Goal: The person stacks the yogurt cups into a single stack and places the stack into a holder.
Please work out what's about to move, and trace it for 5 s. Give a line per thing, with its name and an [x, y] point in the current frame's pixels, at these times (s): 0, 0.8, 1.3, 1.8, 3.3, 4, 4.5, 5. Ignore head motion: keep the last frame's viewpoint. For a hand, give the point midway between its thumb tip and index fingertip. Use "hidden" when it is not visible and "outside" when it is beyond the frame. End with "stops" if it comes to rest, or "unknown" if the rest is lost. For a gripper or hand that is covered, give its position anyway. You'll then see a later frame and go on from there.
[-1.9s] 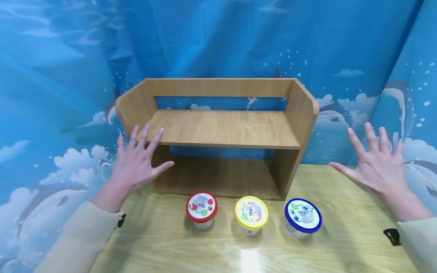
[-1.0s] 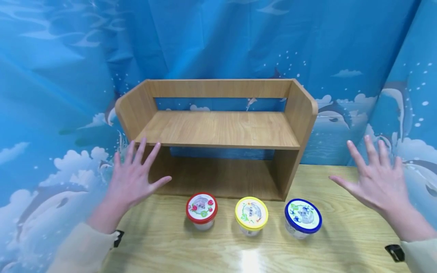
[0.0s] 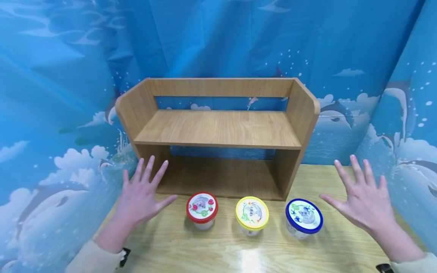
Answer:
yogurt cup with blue lid: [303, 219] [303, 219] [303, 219] [303, 219] [302, 218] [302, 217] [301, 217] [299, 209]
left hand: [171, 179] [186, 198] [195, 206] [198, 207] stops
right hand: [328, 180] [316, 196] [305, 206] [302, 210] [305, 218] [305, 217] [304, 217] [302, 208]

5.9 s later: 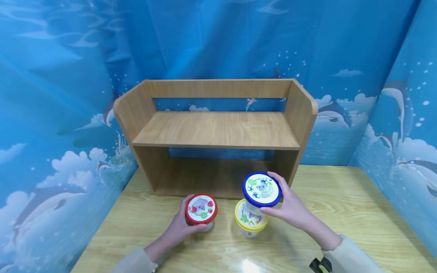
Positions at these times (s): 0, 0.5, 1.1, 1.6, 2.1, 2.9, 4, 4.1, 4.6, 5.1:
yogurt cup with blue lid: [262, 193] [246, 189] [223, 188] [212, 189] [202, 196] [199, 198] stops
right hand: [263, 191] [247, 185] [226, 185] [214, 185] [203, 192] [209, 192] [252, 204] [253, 206] [254, 214] [252, 215]

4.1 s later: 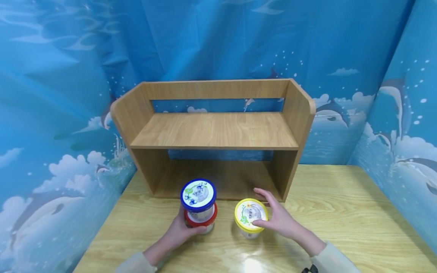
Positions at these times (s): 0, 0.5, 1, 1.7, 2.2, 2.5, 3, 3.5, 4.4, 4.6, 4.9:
yogurt cup with yellow lid: [251, 218] [251, 218] [251, 218] [251, 218] [254, 207] [250, 197] [236, 182] [224, 169] [196, 178] stops
right hand: [252, 206] [253, 214] [252, 216] [252, 215] [255, 204] [251, 193] [238, 177] [226, 163] [198, 171] stops

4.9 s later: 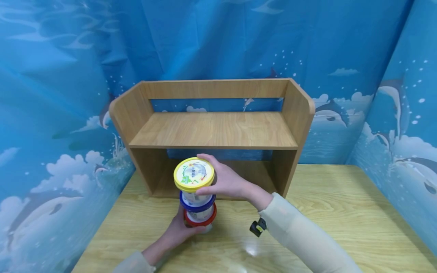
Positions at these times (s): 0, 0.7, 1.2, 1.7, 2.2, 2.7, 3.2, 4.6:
right hand: [196, 173] [208, 168] [237, 155] [285, 133] [315, 110] [309, 105] stops

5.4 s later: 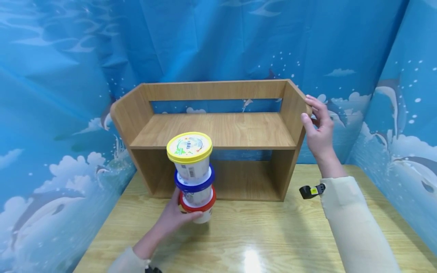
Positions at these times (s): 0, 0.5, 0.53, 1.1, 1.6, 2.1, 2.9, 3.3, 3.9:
yogurt cup with red lid: [198, 207] [198, 198] [199, 197] [198, 183] [198, 171] [197, 155] [202, 134] [204, 129] [205, 126]
yogurt cup with blue lid: [195, 188] [195, 176] [195, 175] [194, 158] [195, 143] [193, 125] [198, 102] [201, 98] [201, 98]
yogurt cup with yellow lid: [190, 157] [189, 141] [189, 141] [188, 121] [190, 103] [186, 82] [193, 59] [195, 59] [197, 61]
left hand: [195, 195] [195, 184] [195, 183] [195, 169] [197, 155] [195, 139] [199, 118] [201, 114] [202, 112]

